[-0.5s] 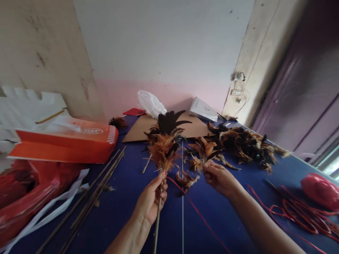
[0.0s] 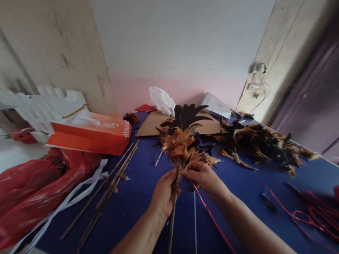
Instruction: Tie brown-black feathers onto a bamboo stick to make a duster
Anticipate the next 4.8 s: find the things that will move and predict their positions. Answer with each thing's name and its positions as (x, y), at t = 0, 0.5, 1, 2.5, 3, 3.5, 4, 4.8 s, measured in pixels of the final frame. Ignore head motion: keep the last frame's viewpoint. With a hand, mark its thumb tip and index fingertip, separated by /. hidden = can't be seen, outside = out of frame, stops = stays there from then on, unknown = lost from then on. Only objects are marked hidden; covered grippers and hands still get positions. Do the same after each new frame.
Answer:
feather duster on bamboo stick: (179, 145) (181, 145) (181, 144) (225, 220) (178, 145) (195, 158) (180, 155) (177, 153)
red binding string: (208, 209) (208, 210) (208, 215) (188, 191) (195, 191) (212, 195) (216, 200) (210, 204)
light brown feather tuft: (211, 160) (211, 160) (211, 160) (211, 160) (211, 160) (211, 160) (211, 160) (220, 149)
left hand: (179, 169)/(179, 172) (181, 170)/(183, 175) (181, 170)/(184, 171) (170, 217)/(184, 216) (169, 176)/(169, 183) (188, 180)/(187, 191) (174, 179)/(174, 181) (172, 176)/(174, 179)
right hand: (181, 170)/(184, 176) (180, 171)/(182, 174) (180, 169)/(184, 174) (195, 181)/(193, 182) (216, 213)/(215, 220) (235, 209)/(227, 217) (224, 168)/(222, 170) (215, 159)/(214, 162)

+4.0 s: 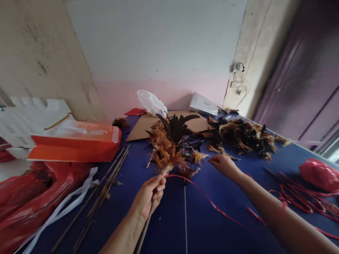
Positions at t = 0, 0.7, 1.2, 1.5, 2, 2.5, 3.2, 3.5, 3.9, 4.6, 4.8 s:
feather duster on bamboo stick: (167, 154) (164, 153) (167, 152) (167, 152) (168, 152) (168, 151) (175, 146) (173, 143) (174, 152) (182, 158) (181, 156)
red binding string: (201, 190) (195, 195) (185, 219) (183, 219) (177, 222) (178, 222) (202, 231) (213, 235) (228, 247) (221, 246) (220, 247)
light brown feather tuft: (199, 157) (202, 145) (176, 160) (176, 160) (177, 163) (178, 163) hidden hidden hidden hidden hidden
left hand: (163, 177)/(163, 179) (161, 174)/(163, 177) (163, 174)/(166, 178) (163, 174)/(166, 177) (163, 175)/(166, 176) (163, 174)/(166, 181) (168, 176)/(171, 183) (167, 176)/(170, 182) (171, 184)/(174, 191) (176, 186)/(180, 192) (175, 185)/(180, 194)
right hand: (211, 161)/(209, 164) (199, 154)/(198, 157) (168, 169)/(170, 174) (169, 169)/(172, 173) (168, 171)/(174, 175) (167, 171)/(172, 176) (167, 176)/(167, 185) (170, 176)/(169, 183) (177, 184)/(174, 181) (180, 181)/(180, 182) (178, 182)/(178, 180)

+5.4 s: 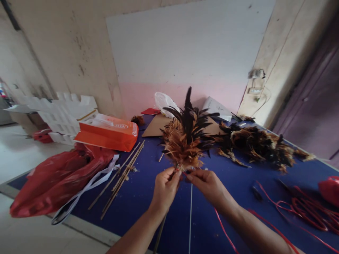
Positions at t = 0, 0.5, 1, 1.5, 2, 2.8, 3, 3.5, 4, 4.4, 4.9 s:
feather duster on bamboo stick: (184, 148) (186, 150) (211, 150) (211, 198) (182, 142) (174, 144) (176, 143) (173, 142) (177, 142) (179, 144) (180, 144)
red binding string: (222, 227) (223, 236) (263, 228) (189, 169) (202, 178) (199, 177) (202, 190) (198, 181) (202, 195) (194, 201) (193, 200)
small brown feather tuft: hidden hidden hidden hidden (195, 170) (195, 170) (195, 170) (200, 150) (186, 150) stops
left hand: (181, 170)/(181, 180) (180, 171)/(180, 180) (181, 178)/(188, 173) (167, 197)/(184, 189) (171, 166)/(170, 172) (171, 162)/(170, 165) (170, 163)/(170, 164) (168, 161)/(169, 163) (172, 161)/(174, 165) (175, 161)/(177, 166) (175, 161)/(176, 167)
right hand: (187, 176)/(185, 180) (187, 181)/(181, 186) (188, 168)/(190, 173) (195, 162)/(195, 166) (222, 191)/(219, 198) (219, 187)/(223, 196) (215, 166)/(212, 166) (205, 158)/(205, 162) (177, 158)/(177, 159) (175, 159)/(176, 161) (177, 160)/(177, 162)

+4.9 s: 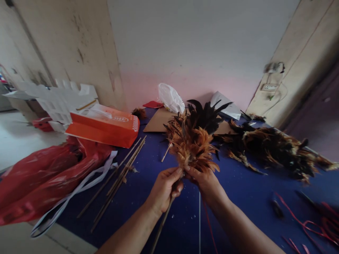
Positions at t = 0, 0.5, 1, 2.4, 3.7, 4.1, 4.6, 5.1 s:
feather duster on bamboo stick: (191, 146) (188, 144) (195, 143) (230, 164) (214, 148) (212, 147) (213, 148) (221, 153)
red binding string: (210, 226) (211, 226) (185, 176) hidden (207, 173) (229, 213) (222, 221) (218, 223)
small brown feather tuft: (200, 155) (198, 162) hidden hidden hidden hidden hidden hidden
left hand: (184, 168)/(185, 176) (181, 166)/(181, 174) (184, 167)/(186, 173) (172, 186)/(170, 193) (206, 170)/(203, 168) (204, 169)/(202, 167) (200, 169)/(201, 166) (209, 173)/(212, 170)
right hand: (187, 166)/(186, 168) (185, 170)/(184, 172) (188, 186)/(190, 200) unknown

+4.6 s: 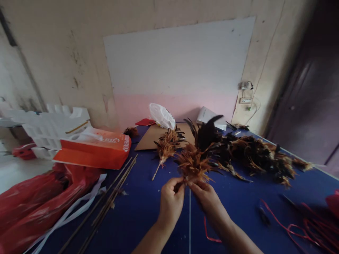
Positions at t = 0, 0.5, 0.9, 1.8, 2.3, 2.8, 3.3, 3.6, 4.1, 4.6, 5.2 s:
feather duster on bamboo stick: (195, 162) (202, 165) (202, 161) (182, 161) (179, 158) (176, 158) (176, 157) (177, 157) (174, 157) (177, 158) (179, 157)
red binding string: (207, 234) (204, 239) (212, 234) (210, 220) (191, 187) (191, 189) (189, 189) (190, 190) (188, 187) (191, 186) (192, 186)
left hand: (185, 183)/(187, 180) (192, 186)/(195, 182) (200, 185)/(198, 184) (183, 181)/(185, 184) (180, 181)/(181, 181) (178, 181)/(179, 179) (177, 180)/(178, 179) (177, 180)/(178, 179) (176, 179)/(177, 178) (178, 182)/(177, 179) (179, 182)/(178, 181)
right hand: (188, 181)/(187, 185) (194, 180)/(197, 183) (199, 179)/(203, 188) (191, 188)/(191, 194) (201, 186)/(199, 193) (201, 193)/(201, 202) (199, 195)/(201, 205) (199, 194)/(201, 205) (200, 194)/(200, 202) (202, 188)/(199, 197) (202, 194)/(199, 200)

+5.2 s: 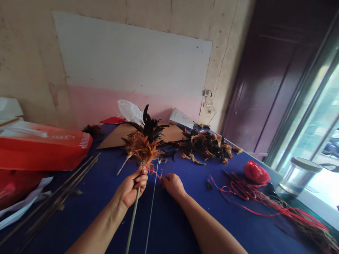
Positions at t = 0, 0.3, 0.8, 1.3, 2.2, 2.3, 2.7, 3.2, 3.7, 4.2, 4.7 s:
feather duster on bamboo stick: (144, 148) (143, 148) (146, 154) (145, 155) (144, 155) (143, 155) (142, 154) (140, 154) (142, 153) (141, 152) (141, 151)
red binding string: (157, 175) (162, 173) (175, 184) (178, 186) (173, 185) (173, 186) (161, 180) (187, 201) (178, 194) (170, 187) (169, 184)
golden brown feather tuft: hidden hidden hidden hidden (188, 158) (187, 151) (149, 155) (144, 161) (145, 159) hidden hidden
black feather strip: hidden hidden hidden (192, 144) (168, 153) stops
right hand: (165, 180)/(162, 186) (173, 174)/(170, 175) (191, 156)/(195, 158) (192, 156)/(193, 160) (185, 157)/(188, 160) (186, 154)/(188, 158) (154, 161)/(155, 163) (142, 172)/(143, 173) (143, 172)/(144, 176) (160, 166)/(159, 168) (212, 160)/(211, 158)

